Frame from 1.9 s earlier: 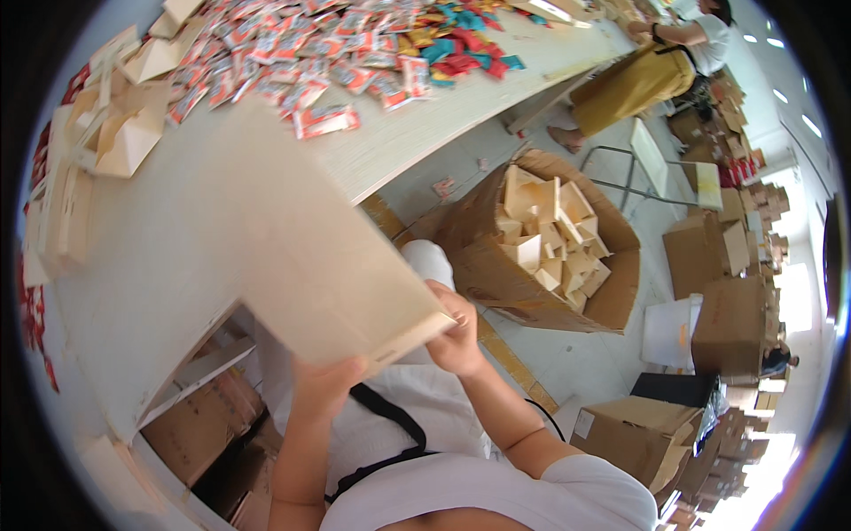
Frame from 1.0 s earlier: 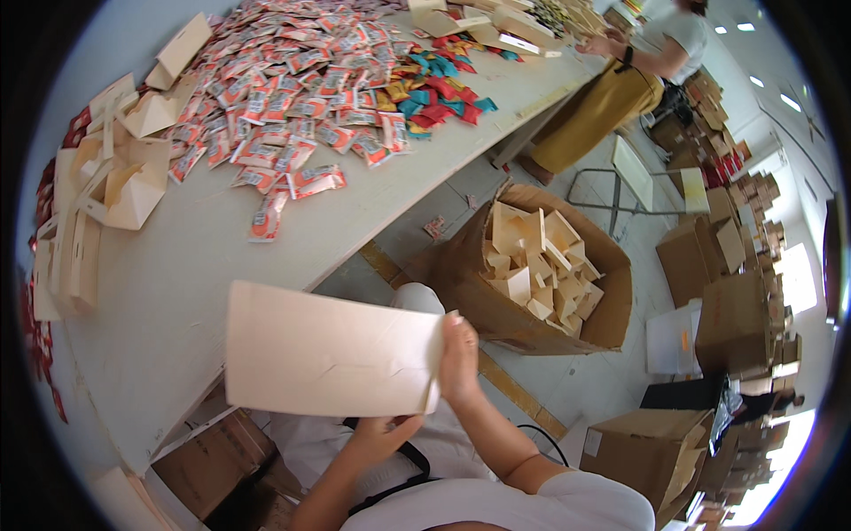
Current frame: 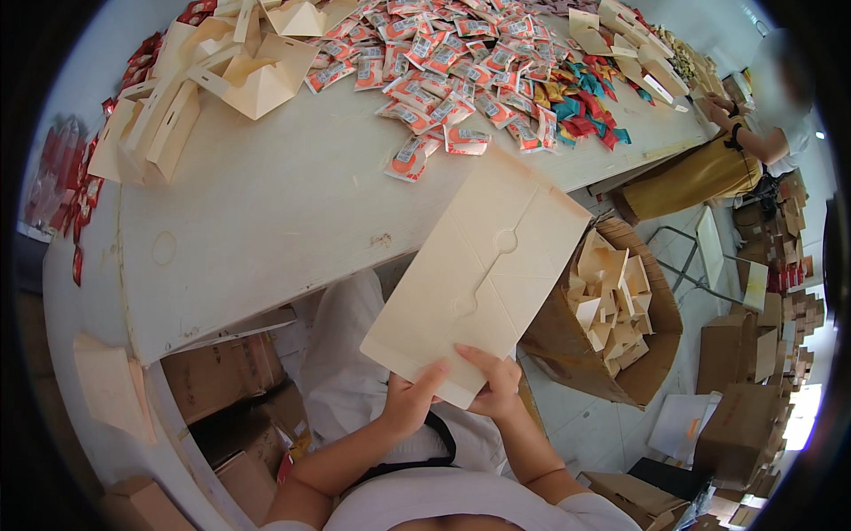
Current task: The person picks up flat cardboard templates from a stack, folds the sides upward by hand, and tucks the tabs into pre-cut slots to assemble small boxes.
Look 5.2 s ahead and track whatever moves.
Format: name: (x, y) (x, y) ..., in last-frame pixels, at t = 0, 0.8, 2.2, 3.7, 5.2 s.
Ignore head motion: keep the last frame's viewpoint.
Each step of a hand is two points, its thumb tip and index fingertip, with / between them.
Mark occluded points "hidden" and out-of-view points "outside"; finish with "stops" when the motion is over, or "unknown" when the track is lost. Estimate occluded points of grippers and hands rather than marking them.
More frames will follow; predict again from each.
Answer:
cream cardboard box template: (476, 276) (459, 238) (447, 278) (443, 335) (441, 315)
left hand: (440, 363)/(440, 344) (428, 345)/(431, 332) (445, 375)/(448, 367) (425, 334)/(431, 315) (423, 321)/(420, 302)
right hand: (438, 381)/(460, 347) (460, 353)/(482, 311) (480, 333)/(499, 293) (484, 343)/(505, 283) (447, 340)/(464, 345)

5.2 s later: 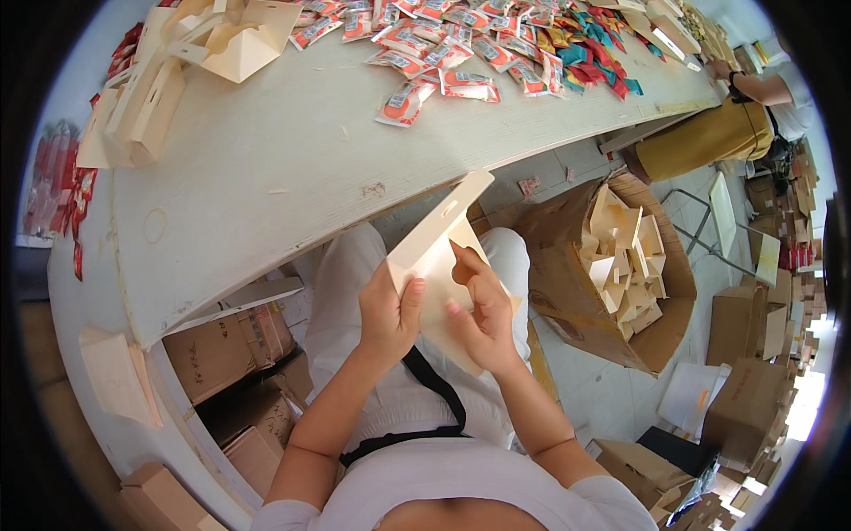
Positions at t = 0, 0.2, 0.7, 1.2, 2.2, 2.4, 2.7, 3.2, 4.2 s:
cream cardboard box template: (441, 272) (456, 279) (445, 285) (452, 248) (423, 289) (410, 294) (406, 292) (412, 294) (385, 335)
right hand: (448, 300)/(468, 305) (441, 323)/(441, 297) (416, 356)/(431, 337) (451, 292)/(466, 292) (427, 334)/(444, 337) (420, 343)/(428, 336) (408, 343)/(409, 329) (411, 348)/(422, 337) (385, 412)/(370, 364)

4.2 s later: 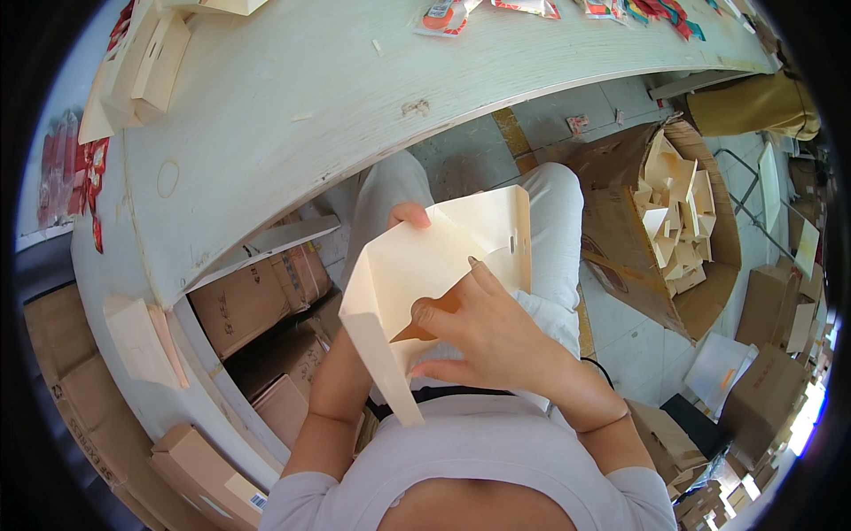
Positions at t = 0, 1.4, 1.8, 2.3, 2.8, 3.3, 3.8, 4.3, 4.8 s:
cream cardboard box template: (432, 279) (446, 253) (448, 241) (464, 232) (459, 250) (458, 248) (511, 245) (507, 243) hidden
left hand: (368, 246)/(422, 192) (423, 283)/(408, 200) (449, 250)/(407, 207) (493, 268)/(434, 224) (452, 278)/(425, 230) (443, 253)/(419, 215) (451, 236)/(433, 216) (441, 215)/(455, 226) unknown
right hand: (428, 367)/(413, 313) (490, 256)/(485, 220) (546, 252)/(545, 205) (518, 267)/(504, 255) (486, 280)/(502, 250) (481, 276)/(500, 232) (566, 247)/(547, 241) (566, 232)/(542, 241) (526, 277)/(516, 197)

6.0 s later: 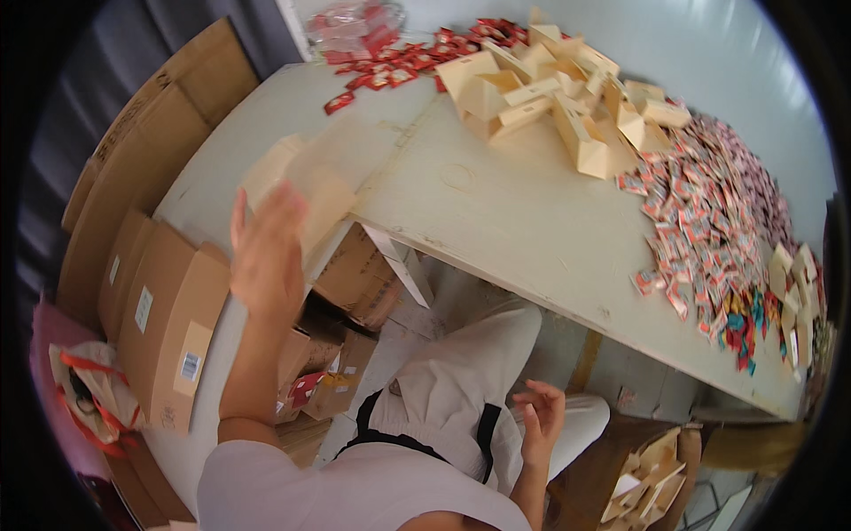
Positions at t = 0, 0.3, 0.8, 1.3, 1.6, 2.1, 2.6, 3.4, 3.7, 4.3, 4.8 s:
cream cardboard box template: (319, 179) (605, 377) (605, 340) (596, 331) (616, 331) (601, 324) (596, 327) (598, 328) (578, 334) (556, 411) (613, 339)
left hand: (300, 233)/(303, 217) (520, 422)/(527, 428) (556, 440)/(574, 437) (555, 420)/(561, 400) (567, 410)/(569, 400) (568, 406)/(572, 403) (568, 402)/(572, 396) (569, 404)/(570, 399) (558, 433)/(560, 432) (519, 352)/(533, 352) (555, 360)/(560, 348)
right hand: (522, 412)/(545, 385) (556, 440)/(602, 401) (570, 448)/(591, 436) (575, 427)/(583, 419) (580, 437)/(590, 424) (585, 421)/(602, 407) (579, 416)/(594, 404) (610, 428)/(610, 411) (627, 431)/(615, 407) (644, 439)/(622, 436) (531, 442)/(611, 420)

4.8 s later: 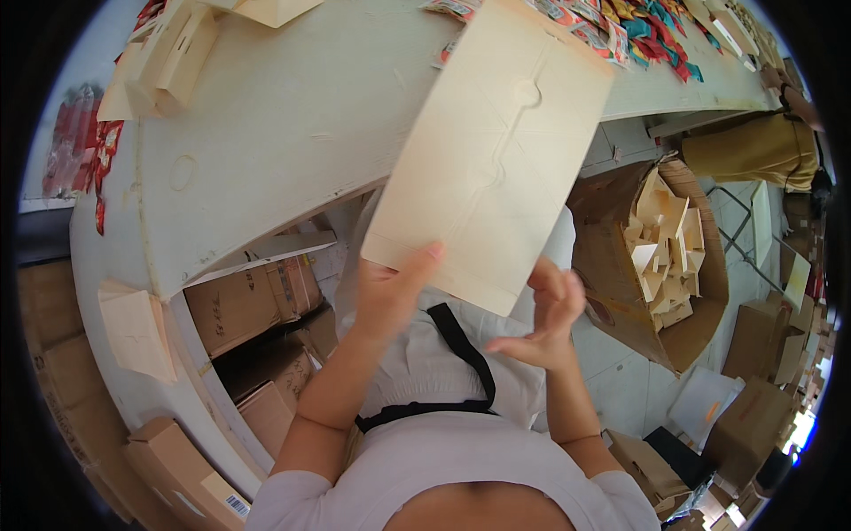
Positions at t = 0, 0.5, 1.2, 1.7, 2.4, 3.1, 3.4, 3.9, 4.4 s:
cream cardboard box template: (492, 153) (509, 164) (472, 163) (445, 167) (452, 180) (491, 248) (468, 261) (475, 248) (503, 253)
left hand: (429, 243)/(428, 220) (465, 281)/(466, 250) (479, 283)/(482, 265) (485, 277)/(483, 251) (485, 289)/(486, 273) (476, 296)/(483, 268) (467, 321)/(479, 282) (457, 275)/(462, 241) (476, 288)/(479, 238)
right hand: (488, 348)/(567, 263) (522, 274)/(539, 256) (510, 268)/(530, 239) (514, 274)/(528, 235) (553, 248)/(542, 245) (492, 292)/(562, 213) (471, 301)/(532, 225) (519, 275)/(534, 233) (457, 291)/(498, 247)

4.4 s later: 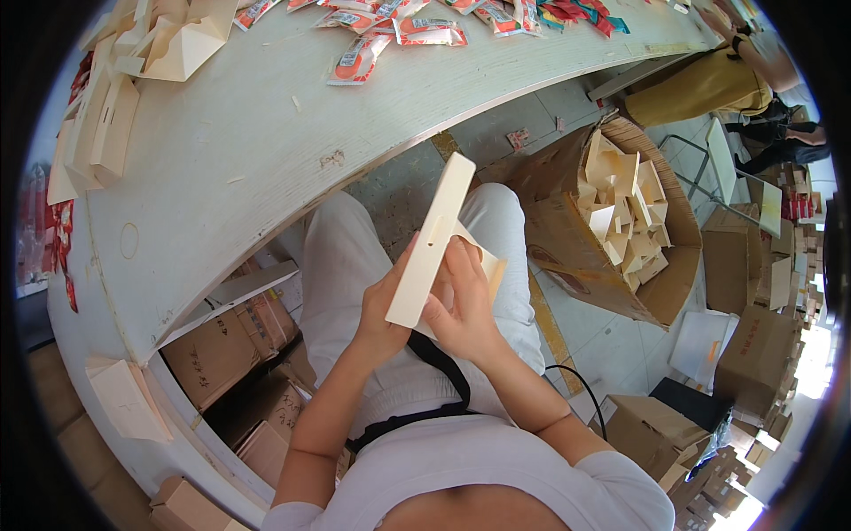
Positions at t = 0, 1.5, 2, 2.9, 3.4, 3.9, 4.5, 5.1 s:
cream cardboard box template: (441, 252) (444, 241) (432, 253) (396, 294) (381, 319) (394, 307) (384, 301) (384, 300)
left hand: (424, 292)/(415, 242) (434, 293)/(432, 279) (398, 274)/(415, 256) (330, 268)/(376, 236) (367, 277)/(398, 256) (327, 307)/(371, 263) (335, 325)/(356, 259) (330, 327)/(357, 252)
right hand: (401, 302)/(434, 248) (442, 280)/(448, 264) (445, 273)/(457, 283) (398, 357)/(415, 325) (388, 379)/(380, 324) (372, 365)/(360, 321) (386, 351)/(369, 326) (422, 271)/(444, 194)

